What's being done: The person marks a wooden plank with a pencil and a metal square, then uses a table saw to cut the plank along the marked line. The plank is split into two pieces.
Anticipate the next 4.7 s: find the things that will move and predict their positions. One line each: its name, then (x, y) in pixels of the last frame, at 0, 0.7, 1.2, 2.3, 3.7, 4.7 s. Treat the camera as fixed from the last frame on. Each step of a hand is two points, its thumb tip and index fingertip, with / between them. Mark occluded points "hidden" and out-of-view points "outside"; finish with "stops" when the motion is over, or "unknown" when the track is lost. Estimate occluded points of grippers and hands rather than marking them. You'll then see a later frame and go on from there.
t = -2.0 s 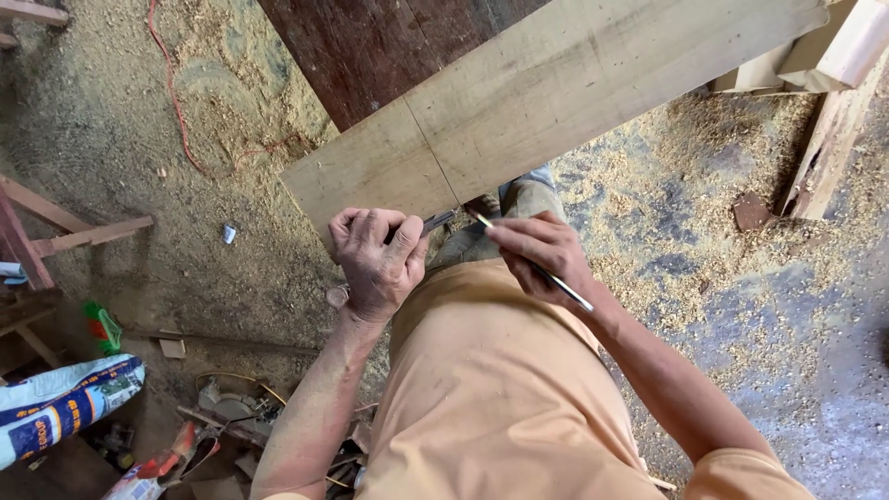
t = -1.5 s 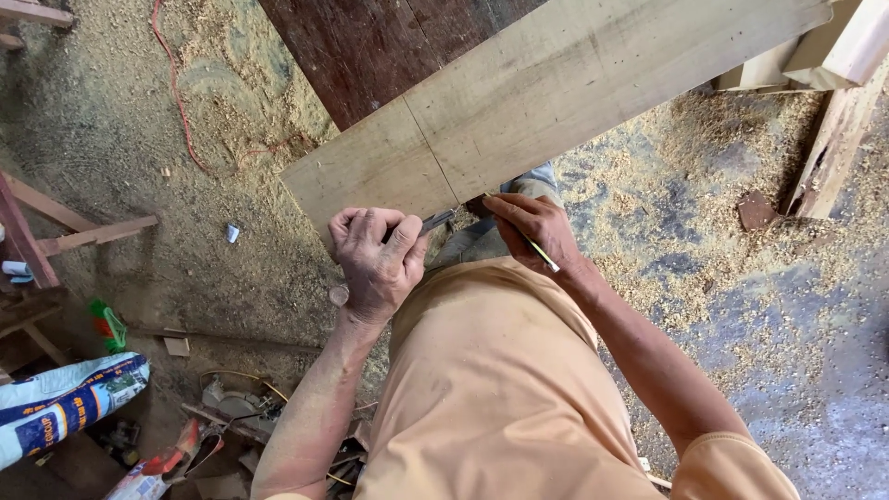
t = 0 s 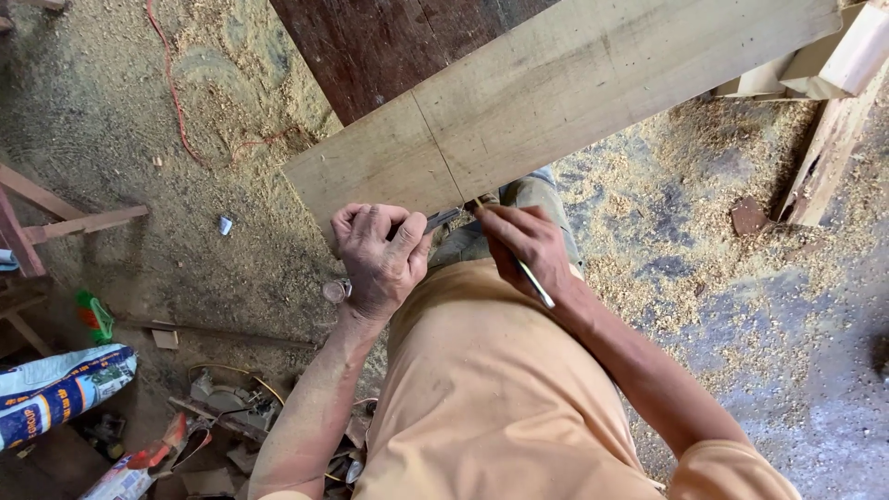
thick pale wooden plank: (558, 90) (564, 94) (544, 97) (324, 75) (277, 47) (293, 52)
blue and yellow pencil: (517, 258) (610, 204) (860, 13) outside (258, 44) (275, 62)
metal try square: (442, 219) (443, 227) (236, 184) (263, 159) (239, 122) (254, 126)
left hand: (438, 225)/(423, 223) (432, 230)/(422, 237) (191, 228)/(217, 187) (248, 218)/(243, 214) (236, 164)/(238, 150) (256, 172)/(249, 159)
right hand: (487, 230)/(470, 217) (584, 171)/(555, 158) outside outside (243, 77)/(266, 90) (265, 86)/(281, 99)

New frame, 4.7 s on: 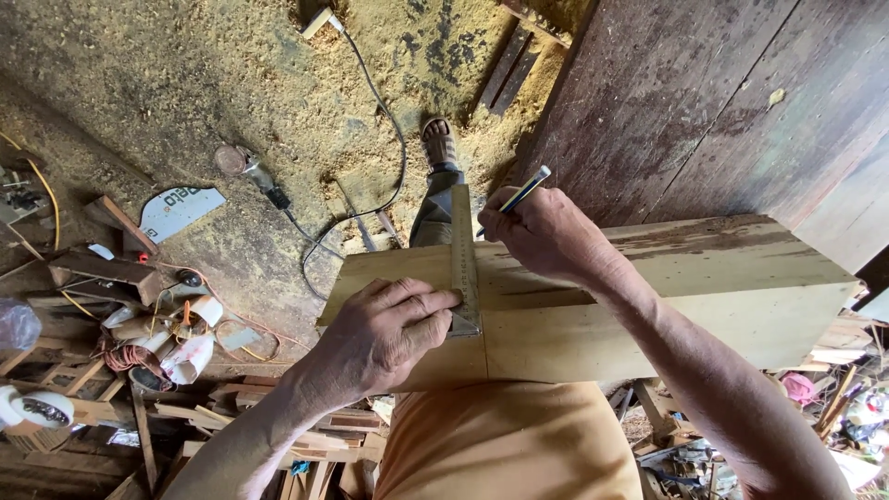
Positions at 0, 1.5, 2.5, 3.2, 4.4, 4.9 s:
thick pale wooden plank: (583, 306) (582, 298) (590, 388) (595, 360) (840, 393) (840, 393)
blue and yellow pencil: (517, 199) (526, 207) (806, 395) (836, 341) outside outside
metal try square: (464, 271) (462, 270) hidden (291, 327) (519, 407) outside
left hand: (441, 328)/(448, 321) (440, 327)/(448, 321) (331, 369)/(348, 374) (329, 383)/(312, 322) (524, 365)/(533, 375) outside
right hand: (489, 210)/(489, 227) (486, 217)/(478, 215) (785, 322)/(770, 311) (799, 305)/(837, 311) outside outside

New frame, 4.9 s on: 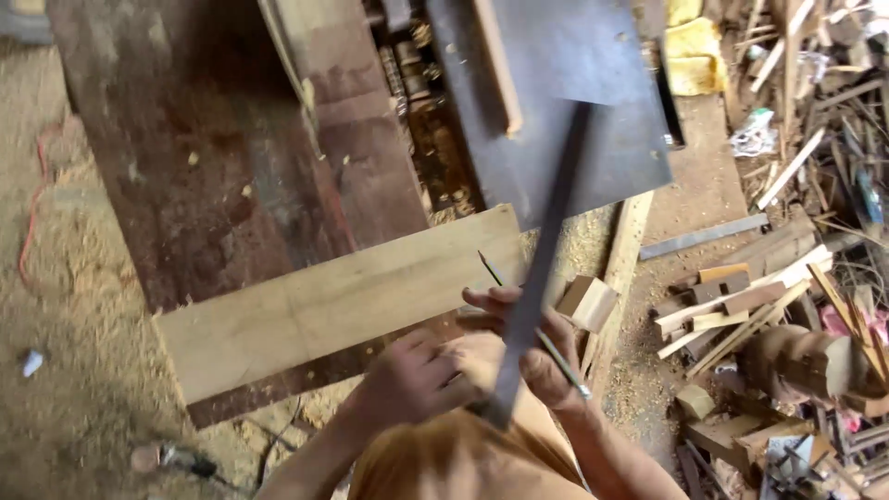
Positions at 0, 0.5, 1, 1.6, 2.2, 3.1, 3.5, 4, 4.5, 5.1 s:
thick pale wooden plank: (344, 303) (360, 295) (406, 258) (417, 253) (413, 261) (372, 296) (378, 290) (420, 195) (410, 163) (399, 143)
blue and yellow pencil: (536, 328) (698, 167) (688, 165) (660, 149) (691, 106) hidden hidden hidden hidden hidden
metal try square: (539, 278) (703, 105) (674, 123) (666, 106) (674, 145) stops
left hand: (480, 376)/(470, 382) (593, 277)/(616, 244) (621, 238)/(617, 205) (640, 234)/(636, 208) (615, 237)/(609, 206) (199, 363)/(147, 357) (197, 335)/(196, 335) (250, 219)/(249, 235) (230, 184)/(223, 196) (209, 164)/(205, 180)
right hand: (525, 360)/(495, 293) (696, 170)/(695, 145) (683, 159)/(671, 160) (671, 149)/(659, 156) (687, 112)/(683, 88) (531, 221)/(501, 221) (498, 250)/(501, 231) (546, 142)/(550, 124) (528, 119)/(532, 104) (514, 97)/(517, 84)

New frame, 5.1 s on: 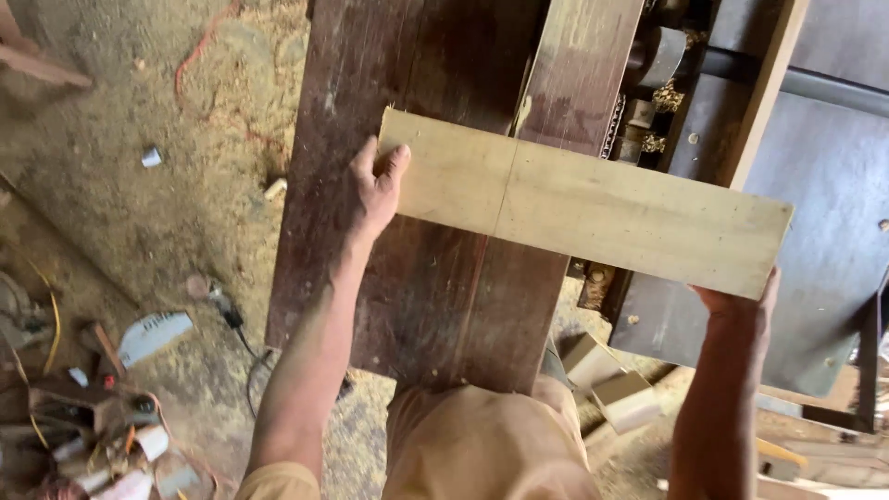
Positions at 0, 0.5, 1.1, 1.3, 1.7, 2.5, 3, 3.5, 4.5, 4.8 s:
thick pale wooden plank: (581, 203) (591, 191) (593, 189) (604, 188) (607, 187) (602, 177) (603, 171) (604, 167) (604, 156) (601, 152)
left hand: (412, 153)/(395, 155) (417, 135)/(407, 147) (431, 171)/(401, 88) (452, 226)/(458, 101) (453, 204)/(458, 102) (452, 197)/(458, 92) (452, 194)/(458, 88) (452, 192)/(458, 85) (457, 184)/(463, 76) (456, 181)/(462, 73)
right hand: (738, 240)/(751, 230) (781, 230)/(794, 223) (791, 244)/(829, 237) (588, 257)/(666, 146) (590, 248)/(612, 139) (592, 241)/(606, 135) (591, 237)/(603, 130) (563, 219)/(622, 142) (564, 211)/(622, 130) (569, 209)/(619, 126)

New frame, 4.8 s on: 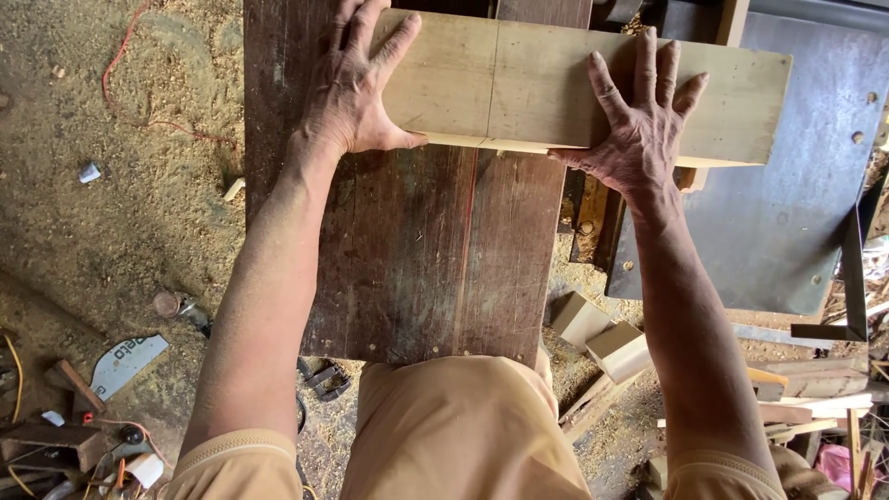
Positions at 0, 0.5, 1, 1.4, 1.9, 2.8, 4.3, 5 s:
thick pale wooden plank: (576, 86) (581, 82) (587, 74) (585, 72) (589, 66) (588, 58) (591, 38) (590, 33)
left hand: (424, 143)/(414, 13) (427, 140)/(418, 4) (428, 130)/outside (424, 127)/outside (424, 120)/outside (430, 115)/outside (438, 97)/outside (436, 88)/outside
right hand: (548, 157)/(592, 54) (553, 151)/(596, 48) (562, 149)/(596, 36) (546, 135)/(608, 38) (558, 139)/(608, 18) (563, 126)/(613, 11) (570, 113)/outside (574, 102)/outside

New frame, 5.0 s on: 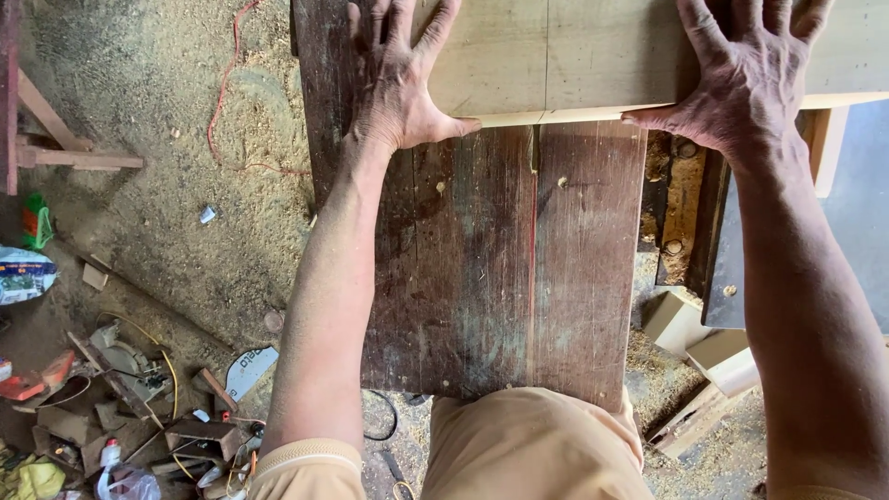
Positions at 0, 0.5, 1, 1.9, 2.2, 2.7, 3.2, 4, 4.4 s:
thick pale wooden plank: (650, 50) (656, 40) (631, 21) (631, 9) (634, 1) outside outside outside outside
left hand: (481, 129)/outside (477, 121)/outside (475, 113)/outside (476, 102)/outside (477, 98)/outside (477, 94)/outside (474, 88)/outside (478, 78)/outside (474, 74)/outside
right hand: (638, 124)/outside (636, 121)/outside (627, 110)/outside (620, 101)/outside (625, 100)/outside (625, 95)/outside (627, 89)/outside (641, 77)/outside (636, 70)/outside

